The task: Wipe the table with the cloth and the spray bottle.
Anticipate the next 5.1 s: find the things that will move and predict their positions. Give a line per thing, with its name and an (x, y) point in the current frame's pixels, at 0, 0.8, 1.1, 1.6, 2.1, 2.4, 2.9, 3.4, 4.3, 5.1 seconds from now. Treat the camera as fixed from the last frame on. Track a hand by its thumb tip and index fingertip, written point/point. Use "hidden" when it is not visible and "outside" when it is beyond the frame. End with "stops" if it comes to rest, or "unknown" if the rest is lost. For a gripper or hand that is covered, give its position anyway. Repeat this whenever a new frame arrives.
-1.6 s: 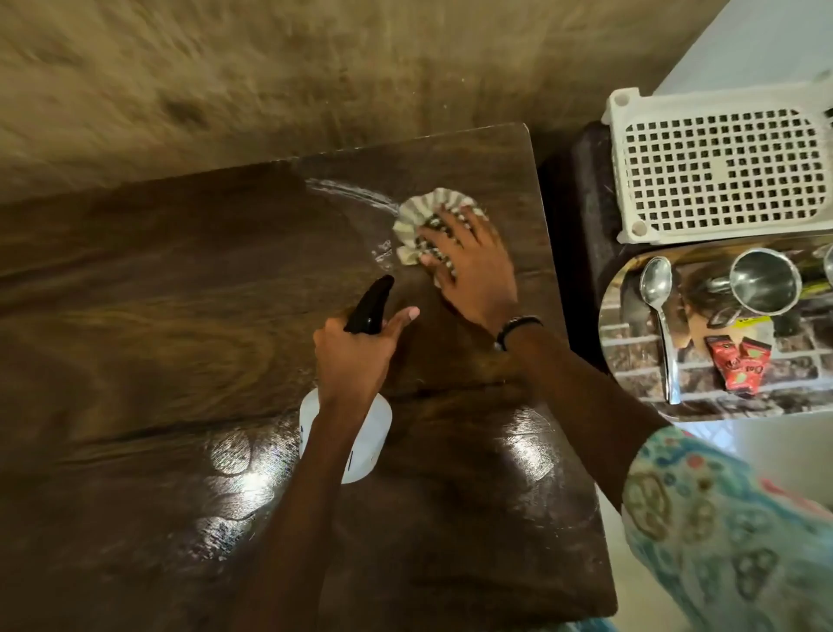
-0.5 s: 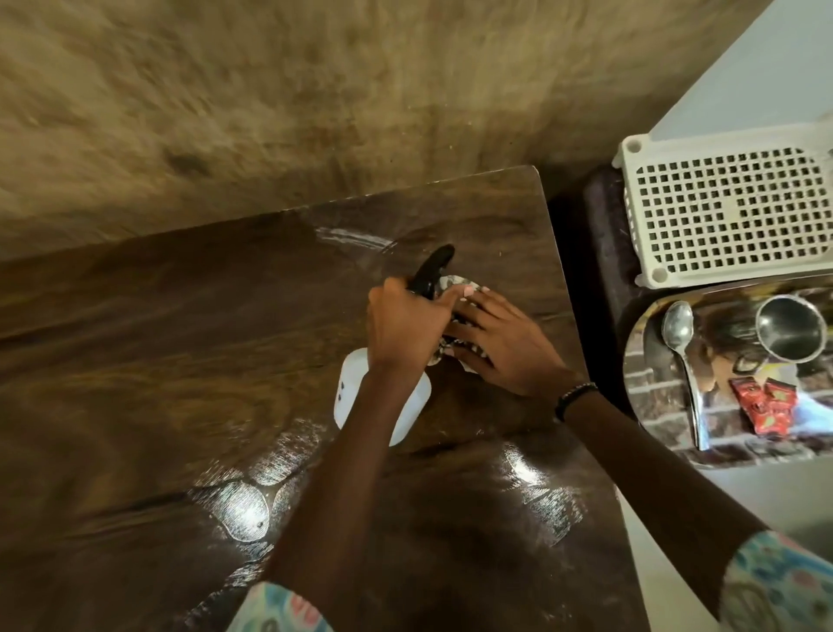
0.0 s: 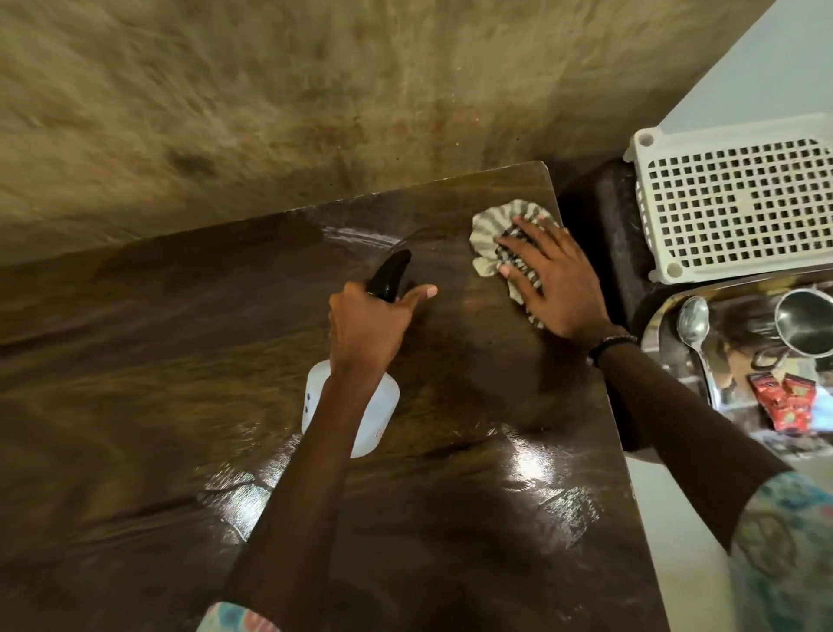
black and white checked cloth: (514, 250) (397, 260) (525, 196) (522, 217) (552, 387) (593, 568) (533, 538) (415, 334) outside outside
white spray bottle with black trigger: (357, 373) (267, 413) (269, 421) (273, 462) (308, 597) outside outside (86, 625) outside outside
left hand: (435, 283)/(393, 291) (332, 311)/(307, 321) (336, 325)/(309, 331) (350, 368)/(325, 388) (397, 491)/(362, 498) (406, 628)/(353, 594) outside (130, 530)/(132, 501) outside outside
right hand: (507, 264)/(504, 234) (392, 278)/(385, 253) (509, 204)/(525, 185) (505, 228)/(520, 208) (538, 402)/(549, 374) (577, 590)/(589, 551) (505, 553)/(523, 518) (384, 337)/(412, 313) outside outside

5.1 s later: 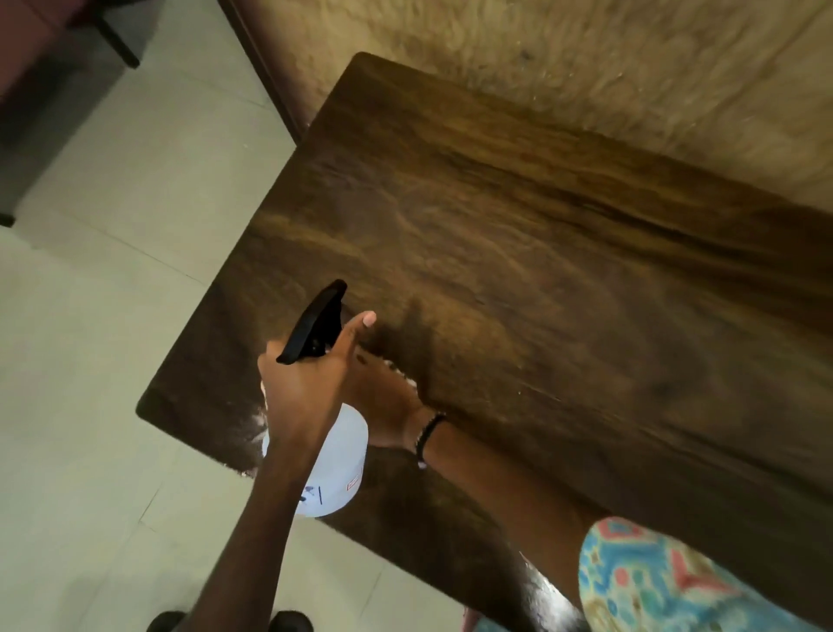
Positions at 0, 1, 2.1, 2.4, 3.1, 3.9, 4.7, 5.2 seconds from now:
black and white checked cloth: (391, 370) (506, 468) (517, 517) (357, 439) (223, 408) (330, 391) (318, 422) (318, 422)
white spray bottle with black trigger: (315, 424) (425, 605) (375, 628) (246, 544) (149, 448) (240, 380) (220, 383) (220, 383)
left hand: (368, 311)/(309, 322) (547, 555)/(510, 572) (459, 578)/(436, 601) (282, 473)/(249, 488) (144, 355)/(114, 362) (225, 350)/(212, 324) (289, 510)/(242, 483) outside
right hand: (321, 405)/(325, 379) (483, 505)/(475, 468) (486, 535)/(503, 496) (327, 452)/(340, 419) (214, 454)/(203, 423) (294, 402)/(332, 376) (378, 454)/(404, 416) outside

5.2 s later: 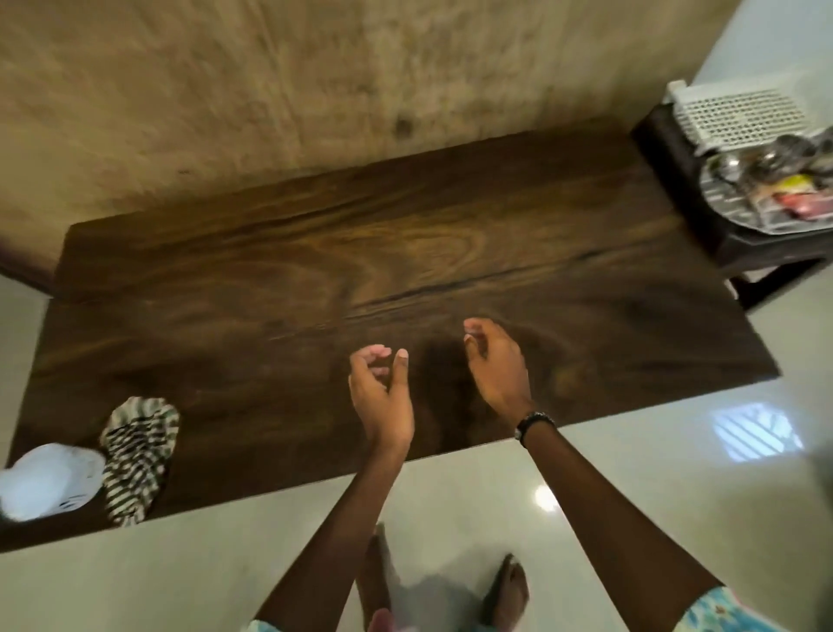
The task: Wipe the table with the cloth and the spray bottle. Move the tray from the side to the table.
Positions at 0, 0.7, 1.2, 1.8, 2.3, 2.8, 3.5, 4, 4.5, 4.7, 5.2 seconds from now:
brick-patterned serving tray with dishes: (786, 186) (786, 186) (786, 186) (799, 189) (794, 202) (744, 226) (453, 290) (356, 304) stops
left hand: (401, 352)/(387, 347) (661, 234)/(660, 233) (748, 182)/(735, 179) (726, 193)/(704, 186) (716, 207)/(698, 197) (659, 245)/(641, 233) (359, 315)/(340, 305) (263, 324)/(247, 317) (265, 326)/(251, 318) (264, 324)/(249, 316) (242, 354)/(235, 334)
right hand: (470, 338)/(466, 323) (728, 226)/(721, 217) outside outside outside outside (555, 267)/(550, 258) (452, 280)/(455, 277) (452, 285)/(454, 279) (457, 287)/(457, 280) (425, 246)/(427, 237)

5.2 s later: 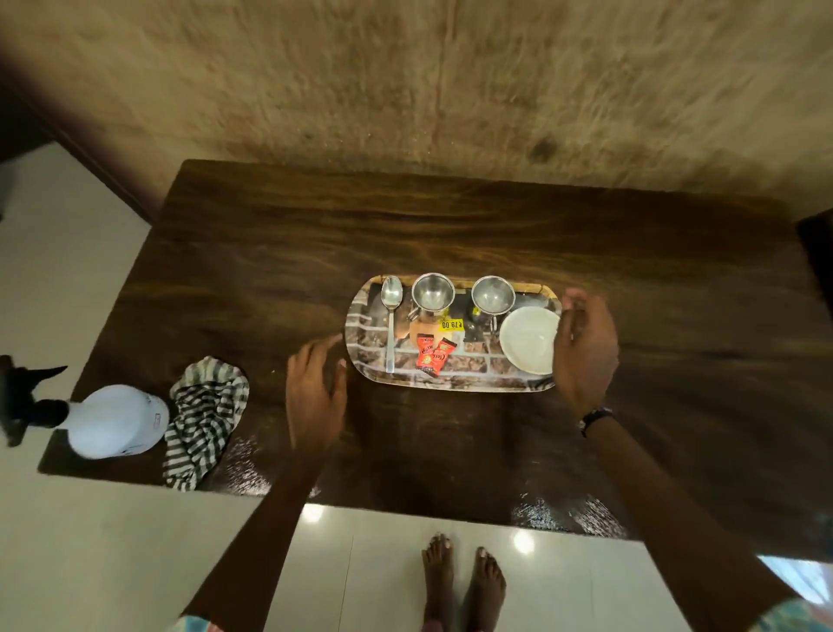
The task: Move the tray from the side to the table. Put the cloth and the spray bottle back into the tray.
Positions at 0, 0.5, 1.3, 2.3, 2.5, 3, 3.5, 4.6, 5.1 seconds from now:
black and white checked cloth: (204, 420) (204, 420) (191, 410) (458, 329) (702, 338) outside outside outside outside
white spray bottle with black trigger: (96, 418) (96, 418) (98, 420) (372, 387) (584, 406) outside outside outside outside
left hand: (341, 361)/(338, 337) (107, 477)/(37, 474) (77, 402)/(60, 369) (404, 344)/(397, 306) (617, 348)/(643, 323) outside outside outside outside
right hand: (571, 304)/(572, 293) (241, 394)/(243, 367) (163, 448)/(168, 402) (448, 346)/(446, 296) (653, 348)/(659, 292) outside outside outside outside

